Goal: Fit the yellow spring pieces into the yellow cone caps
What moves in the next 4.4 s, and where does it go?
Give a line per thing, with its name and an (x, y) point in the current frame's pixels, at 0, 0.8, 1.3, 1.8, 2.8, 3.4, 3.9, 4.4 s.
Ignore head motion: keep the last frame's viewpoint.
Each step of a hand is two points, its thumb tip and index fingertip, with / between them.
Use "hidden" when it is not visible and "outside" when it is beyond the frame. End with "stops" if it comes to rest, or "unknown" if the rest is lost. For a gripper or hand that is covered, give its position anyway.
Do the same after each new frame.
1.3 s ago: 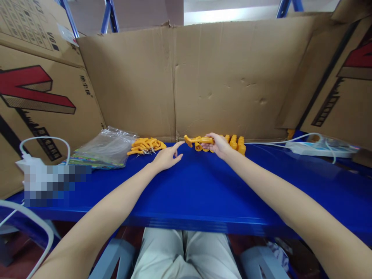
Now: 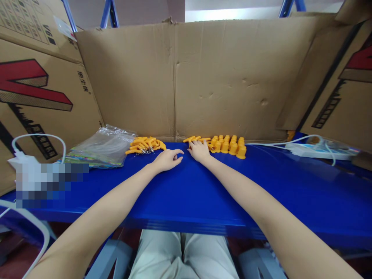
yellow cone cap: (241, 152) (241, 152) (241, 152) (234, 150) (210, 149) stops
yellow handle with metal spring: hidden hidden hidden hidden hidden hidden (148, 140) (148, 125)
left hand: (181, 158)/(184, 155) (181, 158)/(184, 156) (181, 158)/(183, 157) (180, 158)/(182, 158) (183, 160)/(181, 161) (151, 145)/(155, 144) (153, 139)/(156, 139) (149, 125)/(151, 124)
right hand: (189, 148)/(190, 144) (196, 141)/(197, 139) (236, 143)/(245, 143) (227, 157)/(233, 156) (206, 155)/(209, 154) (205, 155)/(208, 151) stops

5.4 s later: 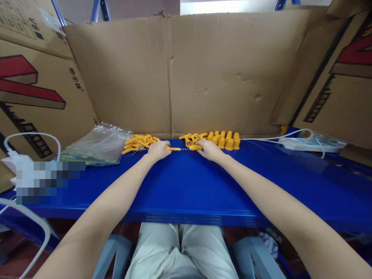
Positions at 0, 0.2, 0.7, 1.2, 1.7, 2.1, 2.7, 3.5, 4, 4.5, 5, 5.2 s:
left hand: (170, 150)/(169, 146) (170, 151)/(170, 146) (175, 151)/(174, 147) (176, 151)/(175, 145) (174, 151)/(174, 146) (175, 150)/(176, 144) (174, 149)/(174, 144) (175, 149)/(175, 146) (175, 150)/(175, 146) (179, 151)/(175, 147) stops
right hand: (197, 150)/(194, 146) (197, 150)/(194, 146) (194, 150)/(191, 146) (191, 151)/(187, 146) (193, 153)/(190, 144) (193, 140)/(197, 152) (193, 143)/(196, 150) (193, 143)/(194, 147) (193, 140)/(196, 150) (193, 138)/(194, 148) (192, 151)/(189, 142) (192, 150)/(190, 145)

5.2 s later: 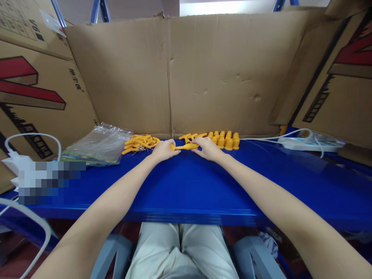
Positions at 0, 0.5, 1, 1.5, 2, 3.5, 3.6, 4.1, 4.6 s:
yellow cone cap: (191, 146) (191, 146) (191, 145) (190, 147) (190, 147) (181, 142) stops
yellow handle with metal spring: (175, 147) (175, 147) (175, 147) (175, 148) (174, 147) (180, 136) stops
right hand: (192, 150)/(189, 145) (191, 150)/(189, 145) (191, 151)/(188, 142) (190, 152)/(187, 143) (190, 152)/(187, 142) (182, 147)/(176, 143) (182, 147)/(177, 141) (225, 134)/(224, 134) (220, 150)/(222, 146)

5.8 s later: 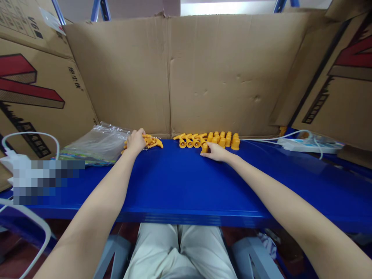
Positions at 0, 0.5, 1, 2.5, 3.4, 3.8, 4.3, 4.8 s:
yellow cone cap: (205, 148) (199, 150) (195, 150) (195, 148) stops
yellow handle with metal spring: (142, 139) (173, 148) (178, 150) (177, 147) stops
left hand: (143, 139)/(146, 136) (172, 150)/(172, 146) (178, 152)/(178, 149) (181, 150)/(176, 145) stops
right hand: (201, 154)/(203, 150) (201, 154)/(198, 149) (196, 153)/(190, 147) (198, 138)/(196, 151) (196, 141)/(197, 152) (195, 154)/(193, 139) (195, 153)/(192, 143) (195, 150)/(193, 144)

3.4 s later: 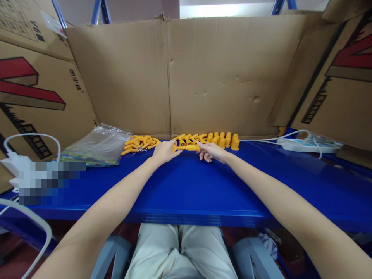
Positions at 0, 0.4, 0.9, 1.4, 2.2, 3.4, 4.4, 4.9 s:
yellow cone cap: (194, 148) (193, 147) (193, 147) (193, 147) (191, 147) (176, 144) stops
yellow handle with metal spring: (177, 148) (176, 148) (176, 148) (176, 148) (176, 147) (174, 138) stops
left hand: (181, 151)/(175, 146) (180, 150)/(174, 146) (180, 151)/(174, 146) (180, 151)/(175, 146) (180, 150)/(174, 146) (165, 144)/(164, 143) (170, 147)/(170, 144) (149, 142)/(153, 138)
right hand: (196, 141)/(197, 152) (195, 155)/(193, 139) (195, 153)/(192, 143) (195, 151)/(193, 144) (194, 146)/(191, 144) (175, 147)/(173, 142) (217, 144)/(214, 139) (218, 143)/(217, 141)

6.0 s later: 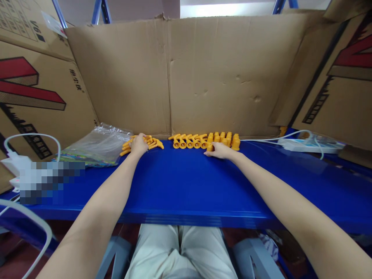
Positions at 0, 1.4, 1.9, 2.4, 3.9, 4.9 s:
yellow cone cap: (210, 148) (197, 148) (195, 149) (195, 148) (194, 147) (192, 147)
yellow handle with metal spring: (138, 140) (169, 140) (179, 148) (179, 147) (177, 148) (176, 147)
left hand: (145, 143)/(147, 137) (174, 141)/(170, 134) (177, 152)/(180, 139) (178, 151)/(180, 145) (177, 152)/(176, 148) (179, 151)/(174, 147)
right hand: (205, 153)/(210, 151) (197, 152)/(195, 148) (196, 152)/(192, 147) (194, 152)/(189, 147) (195, 138)/(197, 155) (194, 148)/(192, 148)

